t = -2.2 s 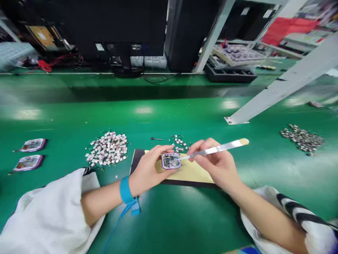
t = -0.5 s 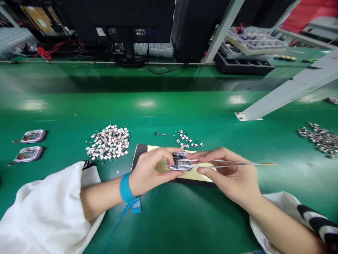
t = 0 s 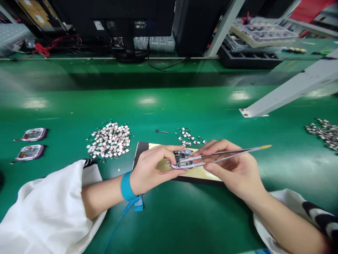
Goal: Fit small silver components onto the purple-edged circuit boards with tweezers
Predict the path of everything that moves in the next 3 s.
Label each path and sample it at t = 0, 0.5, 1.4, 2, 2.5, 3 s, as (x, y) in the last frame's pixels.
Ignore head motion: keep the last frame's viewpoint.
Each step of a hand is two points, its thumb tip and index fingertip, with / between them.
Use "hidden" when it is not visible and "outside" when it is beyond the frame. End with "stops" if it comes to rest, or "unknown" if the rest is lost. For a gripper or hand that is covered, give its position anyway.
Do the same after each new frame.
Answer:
metal tweezers with white tips and yellow end: (225, 155) (238, 163) (241, 179) (239, 178) (244, 185) (241, 184)
purple-edged circuit board: (183, 159) (185, 161) (183, 164) stops
left hand: (185, 175)/(175, 166) (185, 176)/(184, 173) (186, 177)/(179, 168) (187, 180)/(178, 167) (188, 183)/(180, 167) (189, 183)/(180, 170)
right hand: (202, 163)/(205, 156) (202, 167)/(210, 164) (202, 179)/(211, 173) (204, 180)/(213, 177) (205, 183)/(213, 183) (204, 183)/(212, 182)

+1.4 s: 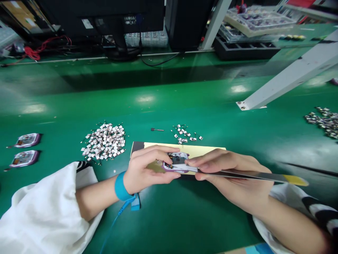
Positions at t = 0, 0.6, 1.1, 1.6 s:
right hand: (195, 176)/(201, 170) (197, 177)/(203, 174) (198, 180)/(204, 180) (198, 180)/(203, 179)

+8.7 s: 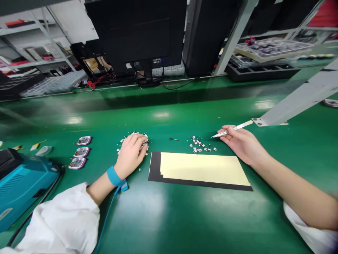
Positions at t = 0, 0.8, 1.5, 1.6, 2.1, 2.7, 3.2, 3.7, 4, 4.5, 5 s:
metal tweezers with white tips and yellow end: (232, 129) (239, 132) (215, 165) (196, 185) (178, 203) (199, 163) (199, 164) (197, 163) (213, 144) (178, 197) (176, 201)
small silver component: hidden hidden (171, 147) (178, 161) (180, 166) (179, 168) (179, 170) (180, 172) (198, 159) (227, 139) (227, 139)
left hand: (145, 144)/(147, 139) (146, 130)/(148, 127) (171, 153)/(175, 148) (177, 164)/(181, 160) (179, 169)/(183, 167) (177, 170)/(180, 162) (178, 172)/(181, 160) (180, 176)/(184, 163) (163, 149)/(171, 144) (167, 153)/(172, 156) (179, 164)/(180, 161)
right hand: (227, 128)/(223, 128) (238, 123)/(242, 132) (205, 171)/(210, 179) (196, 179)/(190, 182) (183, 191)/(179, 193) (179, 169)/(182, 172) (177, 174)/(182, 175) (179, 175)/(188, 176) (207, 151)/(209, 148) (178, 192)/(175, 188) (181, 188)/(173, 185)

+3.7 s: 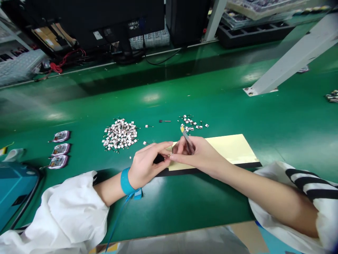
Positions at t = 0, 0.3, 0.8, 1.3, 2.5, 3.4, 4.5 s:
metal tweezers with white tips and yellow end: (188, 142) (203, 121) (172, 177) (170, 181) (185, 139) (181, 141) (175, 164)
small silver component: (172, 154) (190, 138) (218, 114) stops
small silver component: hidden hidden hidden hidden (165, 149) (167, 152) (207, 118)
left hand: (172, 157)/(174, 144) (152, 133)/(159, 126) (156, 137)/(162, 139) (170, 146)/(171, 143) (166, 152)/(166, 148) (166, 154)/(166, 139) (134, 117)/(139, 113)
right hand: (169, 157)/(180, 157) (197, 128)/(199, 125) (172, 173)/(169, 169) (174, 169)/(166, 167) (165, 151)/(170, 152) (167, 154)/(173, 153) (172, 167)/(170, 161)

